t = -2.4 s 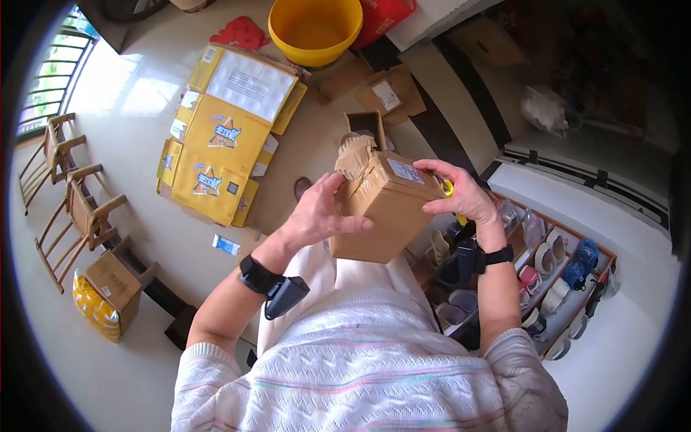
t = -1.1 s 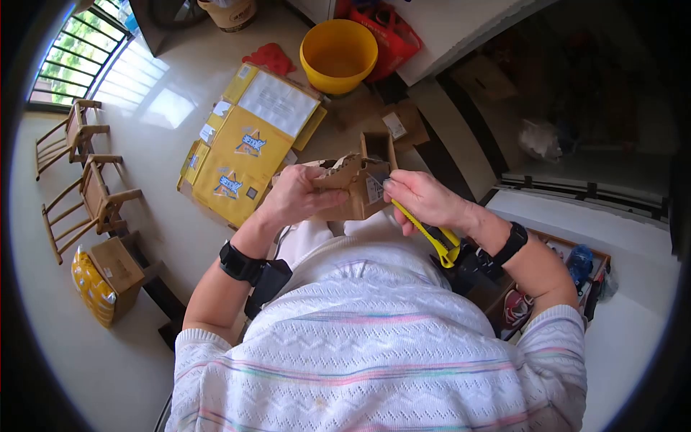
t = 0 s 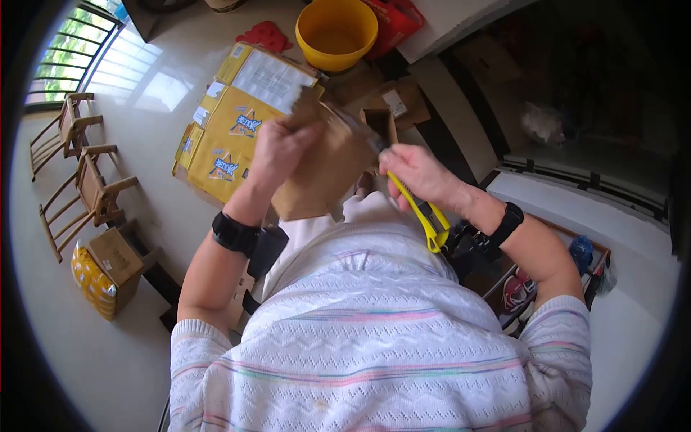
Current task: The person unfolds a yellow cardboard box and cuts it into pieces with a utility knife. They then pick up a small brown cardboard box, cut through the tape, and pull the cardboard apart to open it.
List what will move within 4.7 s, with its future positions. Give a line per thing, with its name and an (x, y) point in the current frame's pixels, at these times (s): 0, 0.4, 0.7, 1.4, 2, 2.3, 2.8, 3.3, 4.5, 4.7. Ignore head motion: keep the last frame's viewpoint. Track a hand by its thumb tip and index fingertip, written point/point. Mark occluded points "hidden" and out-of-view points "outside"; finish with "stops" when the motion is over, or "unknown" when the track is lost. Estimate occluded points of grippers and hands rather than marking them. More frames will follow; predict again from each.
small brown cardboard box with torn flap: (322, 162) (319, 142) (323, 134) (317, 126) (311, 106) (307, 118) (314, 124) (316, 133) (334, 109) (338, 111)
yellow utility knife: (416, 203) (400, 195) (396, 181) (417, 156) (412, 116) (410, 127) (394, 163) (393, 174) (421, 172) (418, 172)
left hand: (322, 131)/(322, 132) (282, 113)/(290, 113) (312, 126)/(316, 120) (300, 113)/(304, 110) (305, 114)/(307, 116) (297, 111)/(298, 110) (296, 115)/(300, 108) (301, 122)/(304, 114) (290, 127)/(305, 110) (295, 141)/(312, 118)
right hand: (382, 163)/(386, 182) (368, 182)/(376, 163) (370, 161)/(372, 141) (371, 170)/(366, 150) (379, 121)/(373, 114) (371, 126)/(368, 119) (356, 132)/(368, 141) (356, 146)/(368, 156) (415, 110)/(403, 128) (410, 128)/(388, 129)

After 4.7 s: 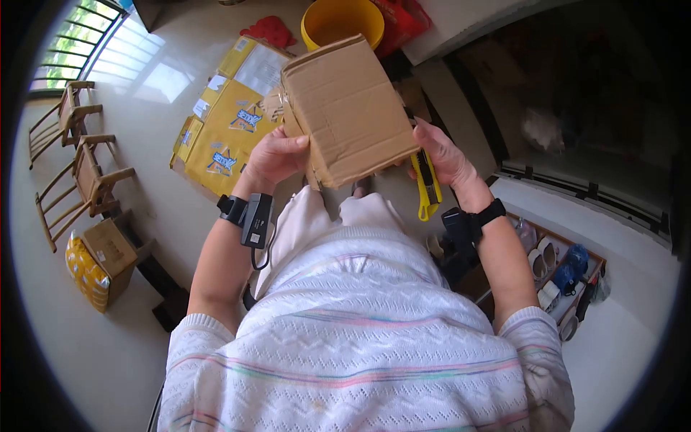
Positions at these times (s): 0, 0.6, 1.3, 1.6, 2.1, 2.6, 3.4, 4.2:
small brown cardboard box with torn flap: (345, 110) (333, 136) (317, 130) (317, 135) (313, 142) (314, 139) (328, 157) (337, 182)
yellow utility knife: (423, 176) (413, 168) (391, 170) (386, 168) (375, 176) (380, 180) (417, 167) (403, 166)
left hand: (300, 139)/(318, 116) (307, 150)/(301, 96) (319, 152)/(323, 102) (321, 150)/(328, 108) (323, 152)/(332, 123) (326, 150)/(333, 117) (296, 154)/(316, 105) (295, 174)/(332, 126)
right hand: (418, 132)/(394, 131) (384, 172)/(391, 128) (369, 149)/(369, 140) (367, 142)/(369, 140) (360, 160)/(364, 170) (363, 157)/(365, 156) (388, 149)/(385, 150) (360, 149)/(370, 153)

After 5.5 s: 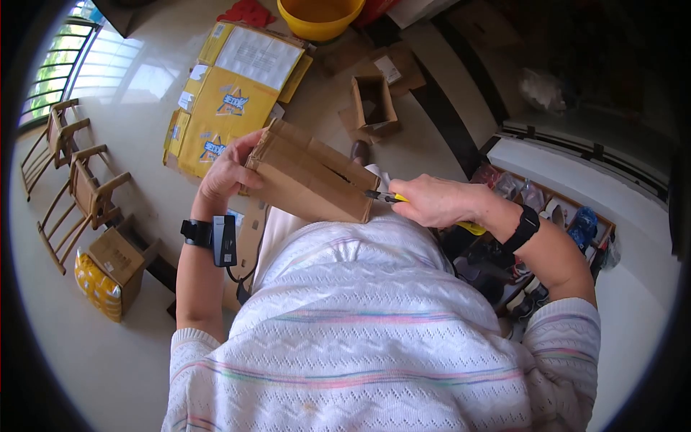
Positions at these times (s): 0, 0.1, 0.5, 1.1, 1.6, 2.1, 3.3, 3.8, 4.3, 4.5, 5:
small brown cardboard box with torn flap: (313, 175) (307, 171) (295, 172) (292, 169) (291, 171) (294, 174) (315, 151) (341, 111) (421, 139) (460, 142) (488, 117)
yellow utility knife: (430, 211) (436, 210) (418, 204) (412, 202) (408, 205) (405, 209) (381, 141) (394, 125) (452, 132) (485, 138) (506, 141)
left hand: (257, 189)/(279, 137) (252, 190)/(270, 138) (243, 191)/(254, 142) (242, 190)/(254, 140) (241, 191)/(252, 147) (254, 191)/(259, 143) (272, 153)/(290, 112) (311, 105)/(292, 59) (378, 119)/(380, 83) (428, 109)/(432, 91) (500, 192)/(502, 179)
right hand: (400, 206)/(401, 199) (404, 204)/(408, 199) (390, 188)/(389, 195) (386, 179)/(382, 192) unknown

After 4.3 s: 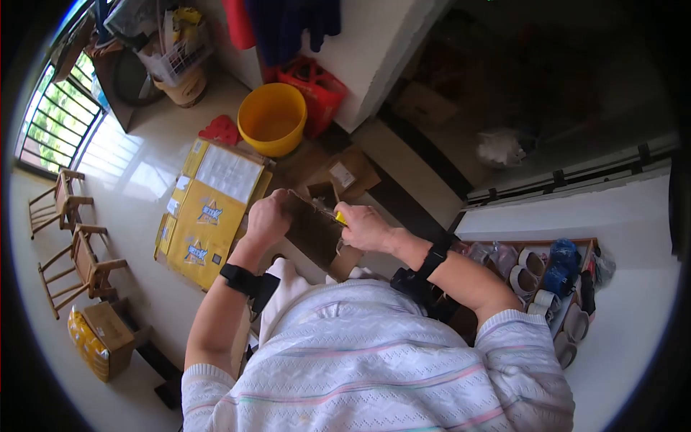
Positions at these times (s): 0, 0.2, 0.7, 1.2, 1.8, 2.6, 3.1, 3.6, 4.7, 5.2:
small brown cardboard box with torn flap: (318, 229) (343, 223) (361, 196) (382, 239) (352, 238) (335, 184) (336, 171) (335, 179) (326, 209) (352, 162)
yellow utility knife: (342, 218) (377, 215) (411, 211) (439, 226) (420, 217) (397, 190) (396, 196) (392, 201) (398, 276) (402, 290)
left hand: (283, 219)/(283, 190) (310, 204)/(311, 188) (402, 259)/(403, 247) (386, 232)/(382, 203) (346, 212)/(327, 205) (297, 164)/(310, 172) (292, 163)/(291, 162) (303, 181)/(308, 172) (313, 202)/(315, 201) (348, 213)/(336, 213)
right hand: (346, 227)/(339, 213) (377, 222)/(372, 209) (400, 206)/(402, 192) (427, 233)/(413, 225) (401, 222)/(400, 210) (390, 163)/(385, 165) (388, 172)/(387, 175) (385, 177)/(385, 174) (384, 272)/(386, 273) (393, 290)/(398, 292)

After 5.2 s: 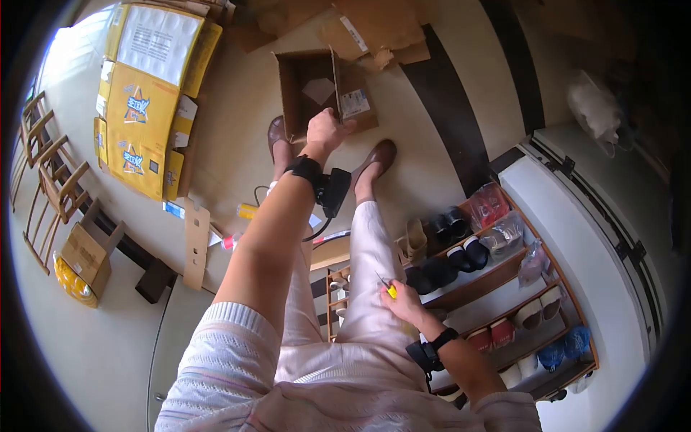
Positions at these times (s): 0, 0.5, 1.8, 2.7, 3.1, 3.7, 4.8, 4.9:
yellow utility knife: (394, 293) (431, 269) outside outside outside hidden outside outside
larger brown cardboard box with white shipping label: (322, 94) (324, 126) hidden hidden hidden hidden hidden hidden
left hand: (353, 123)/(331, 113) (290, 171)/(296, 163) (187, 402)/(183, 357) unknown
right hand: (380, 291)/(388, 287) (417, 254)/(417, 242) unknown

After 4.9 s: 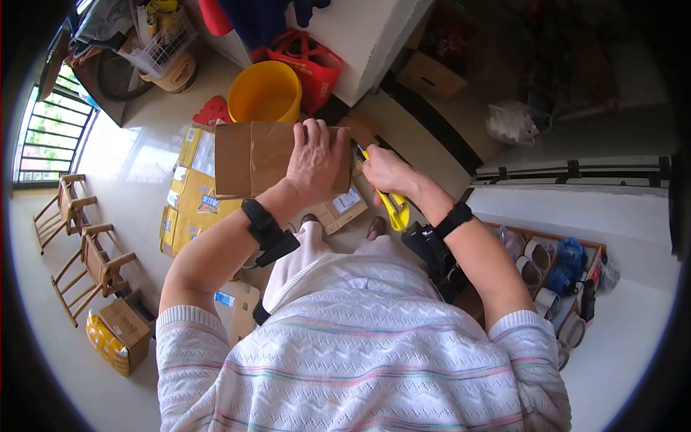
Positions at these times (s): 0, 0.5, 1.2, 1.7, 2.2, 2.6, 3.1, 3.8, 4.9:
yellow utility knife: (384, 189) (386, 204) (406, 167) (406, 172) (424, 199) (422, 215) (423, 240) (447, 237) (392, 253)
larger brown cardboard box with white shipping label: (283, 159) (283, 138) (344, 192) (344, 197) (357, 205) (356, 206) (354, 207) (287, 198) (286, 209)
left hand: (327, 190)/(341, 127) (323, 163)/(335, 103) (300, 184)/(334, 116) (308, 191)/(348, 133) (320, 199)/(354, 150) unknown
right hand: (364, 166)/(370, 169) (370, 178)/(370, 185) (382, 156)/(379, 142) (383, 162)/(386, 155) (394, 190)/(402, 186) (402, 211)/(408, 204) (409, 241)/(414, 233) (429, 234)/(433, 234) (378, 217)/(372, 232)

